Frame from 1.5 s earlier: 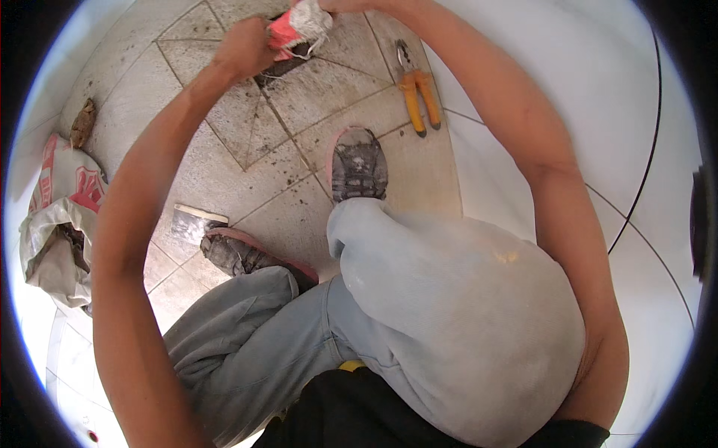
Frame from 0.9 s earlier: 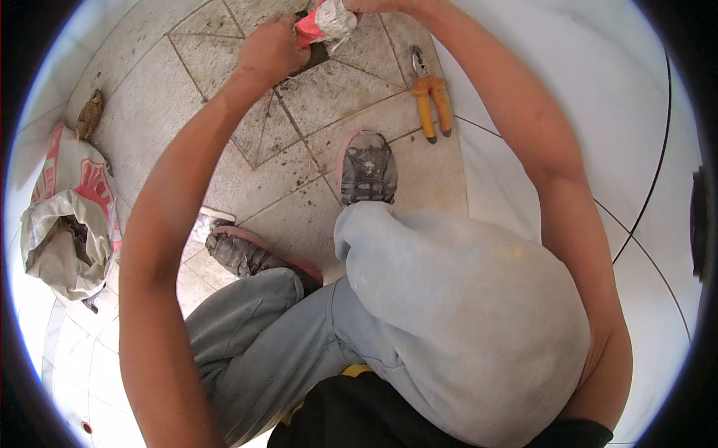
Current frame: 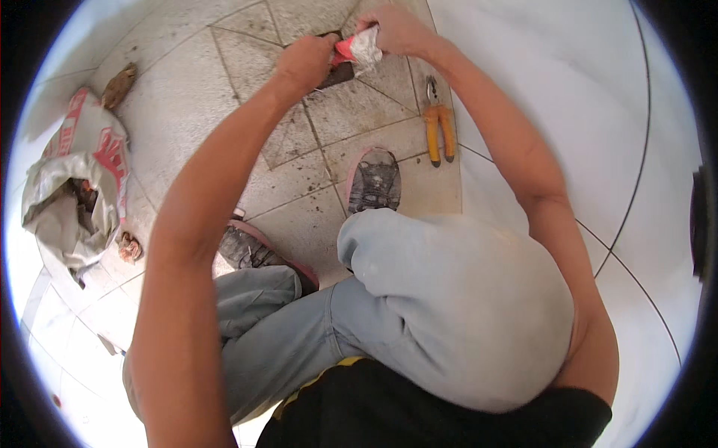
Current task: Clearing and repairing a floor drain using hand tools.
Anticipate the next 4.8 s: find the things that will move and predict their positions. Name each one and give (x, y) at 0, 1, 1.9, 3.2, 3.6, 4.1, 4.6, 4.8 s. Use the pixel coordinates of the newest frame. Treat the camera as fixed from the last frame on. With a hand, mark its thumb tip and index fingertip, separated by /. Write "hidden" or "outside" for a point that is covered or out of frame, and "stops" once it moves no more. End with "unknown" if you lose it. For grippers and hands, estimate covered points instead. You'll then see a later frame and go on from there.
red and white sack scrap: (358, 49) (343, 77) (309, 55) (343, 75) (343, 75) (327, 68) (313, 63) (300, 60)
chisel with white and black handle: hidden hidden hidden hidden (246, 84) (434, 122) (396, 98) (370, 67)
left hand: (323, 63)/(323, 54) (323, 74)/(324, 65) (299, 45)/(288, 42) (83, 281)/(81, 280) (136, 152)/(150, 89) (372, 77)/(398, 60) (300, 39)/(322, 19) (287, 31)/(327, 15)
right hand: (358, 48)/(354, 40) (349, 81)/(344, 64) (317, 38)/(321, 33) (361, 206)/(354, 193) (468, 28)/(376, 7) (479, 140)/(461, 123) (427, 117)/(420, 100) (407, 86)/(399, 75)

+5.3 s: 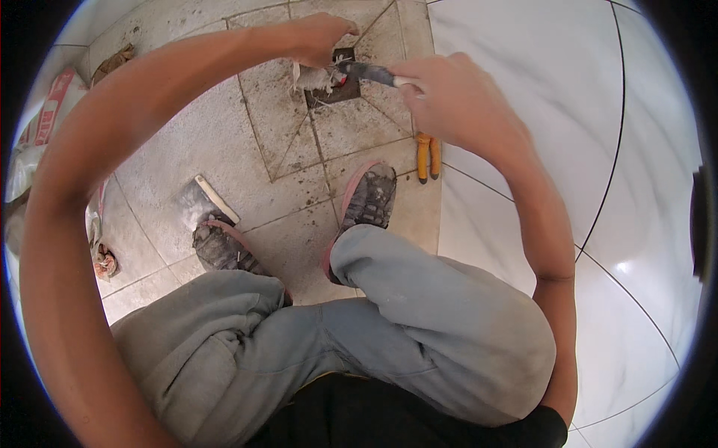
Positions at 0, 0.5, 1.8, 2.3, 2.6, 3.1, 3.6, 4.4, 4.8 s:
red and white sack scrap: (319, 76) (330, 65) (343, 68) (353, 67) (339, 57) (336, 53) (340, 58) (344, 67) (347, 65)
chisel with white and black handle: (379, 75) (381, 74) (346, 100) (355, 103) (372, 88) (364, 80) (354, 85) (374, 74) (363, 72)
left hand: (320, 60)/(352, 31) (350, 35)/(366, 16) (346, 60)/(370, 53) (371, 57)/(379, 57) (342, 41)/(359, 44) (334, 37)/(356, 38) (337, 38)/(349, 28) (387, 48)/(386, 43) (373, 53)/(392, 51)
right hand: (414, 89)/(402, 80) (415, 88)/(410, 78) (397, 127)/(382, 107) (400, 128)/(390, 117) (397, 105)/(390, 96) (388, 90)/(383, 85) (376, 90)/(372, 86) (409, 91)/(398, 81) (401, 92)/(391, 88)

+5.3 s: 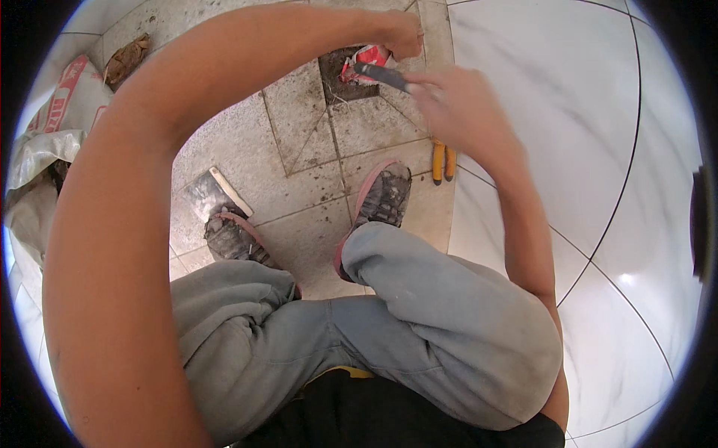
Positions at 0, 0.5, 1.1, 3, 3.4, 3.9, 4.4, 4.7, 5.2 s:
chisel with white and black handle: (386, 76) (375, 77) (372, 76) (230, 12) (134, 278) (104, 322) (84, 360) (88, 334) (218, 116)
claw hammer with black grip: hidden hidden hidden hidden (48, 284) (62, 259) (61, 330) (62, 264) (413, 54)
pliers with yellow handles: (443, 159) (443, 159) (443, 159) (443, 159) (443, 159) (441, 164) (437, 193) stops
left hand: (398, 53)/(406, 53) (407, 61)/(410, 61) (391, 58)/(394, 57) (242, 58)/(231, 58) (142, 263)/(148, 268) (67, 241)/(68, 241) (75, 323)/(75, 317) (131, 322)/(119, 314) (228, 146)/(215, 128)
right hand: (448, 101)/(442, 101) (398, 89)/(396, 85) (401, 80)/(400, 81) (390, 95)/(388, 90) (427, 95)/(434, 91) (437, 146)/(446, 133) (407, 114)/(410, 115) (244, 212)/(221, 190) (367, 83)/(368, 80)

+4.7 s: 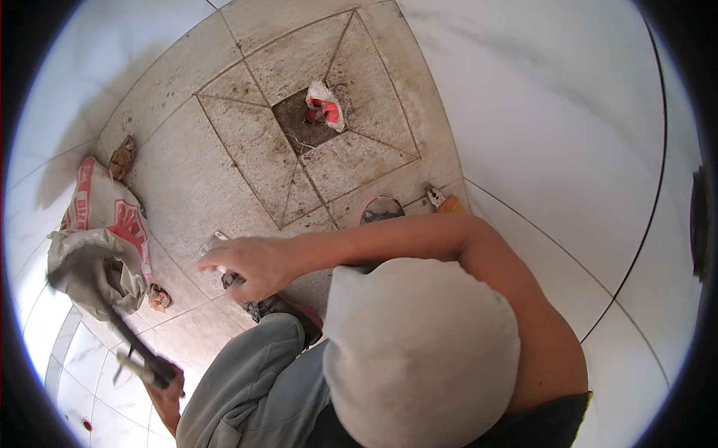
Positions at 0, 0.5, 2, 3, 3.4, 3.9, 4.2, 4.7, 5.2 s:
chisel with white and black handle: (141, 371) (197, 205) (291, 136) (288, 151) (299, 157) (305, 155) (304, 155) (276, 135) (280, 141)
claw hammer with black grip: (118, 323) (333, 93) (343, 206) (329, 193) (302, 194) (282, 200) (301, 189) (359, 193) (352, 171)
left hand: (174, 362)/(165, 356) (211, 230)/(200, 214) (270, 150)/(262, 140) (288, 176)/(272, 174) (309, 180)/(294, 184) (316, 180)/(299, 180) (313, 181)/(296, 181) (277, 163)/(264, 161) (278, 166)/(262, 159)
right hand: (237, 282)/(215, 267) (302, 142)/(306, 136) (375, 173)/(393, 174) (347, 144)/(364, 160) (318, 140)/(351, 154) (317, 147)/(358, 148) (324, 140)/(361, 143) (367, 145)/(377, 167) (334, 139)/(363, 148)

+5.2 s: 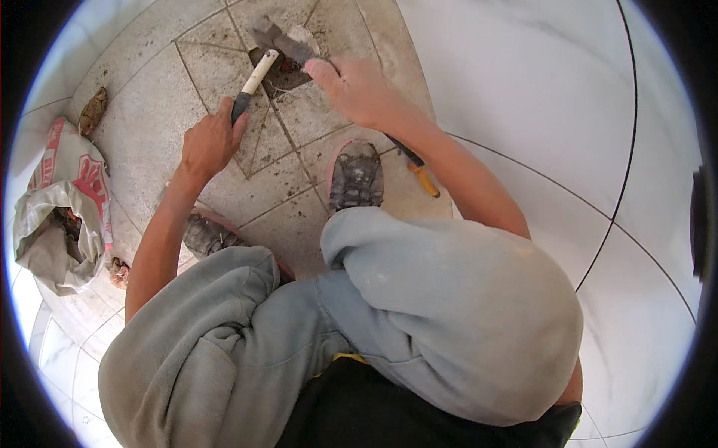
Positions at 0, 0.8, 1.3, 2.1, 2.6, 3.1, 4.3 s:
chisel with white and black handle: (249, 90) (247, 76) (251, 78) (268, 97) (242, 84) (250, 82) (244, 98)
claw hammer with black grip: (331, 81) (344, 72) (338, 65) (360, 68) (352, 82) (348, 69) (342, 85)
left hand: (245, 114)/(228, 109) (246, 103)/(231, 104) (247, 102)/(229, 102) (271, 134)/(254, 133) (239, 97)/(233, 116) (245, 107)/(234, 107) (237, 130)/(220, 126)
right hand: (309, 70)/(336, 88) (327, 46)/(338, 81) (315, 49)/(336, 72) (346, 45)/(357, 79) (340, 57)/(351, 93) (336, 50)/(347, 84) (327, 76)/(345, 99)

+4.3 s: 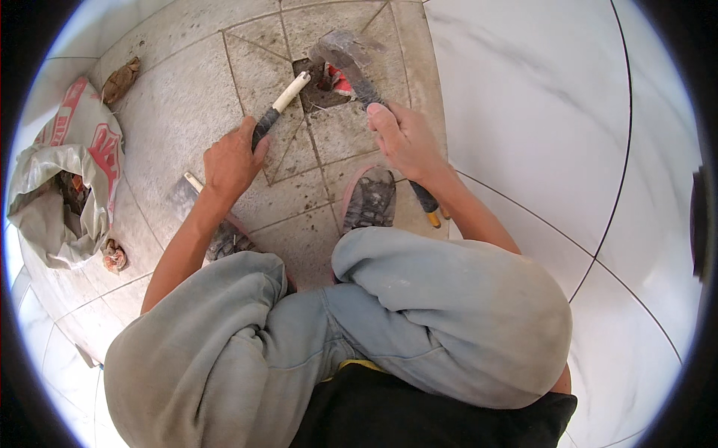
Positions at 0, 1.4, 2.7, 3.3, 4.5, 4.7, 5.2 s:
chisel with white and black handle: (277, 109) (282, 102) (276, 123) (279, 124) (271, 93) (283, 95) (290, 97)
claw hammer with black grip: (379, 116) (399, 83) (385, 123) (377, 131) (404, 105) (394, 102) (366, 85)
left hand: (266, 138)/(249, 132) (274, 129)/(259, 124) (258, 141)/(268, 158) (262, 143)/(249, 156) (270, 121)/(256, 127) (281, 123)/(266, 122) (289, 125)/(271, 121)
right hand: (370, 107)/(377, 130) (382, 56)/(387, 91) (379, 119)/(389, 142) (368, 129)/(376, 150) (399, 85)/(397, 115) (380, 90)/(392, 111) (334, 62)/(358, 76)

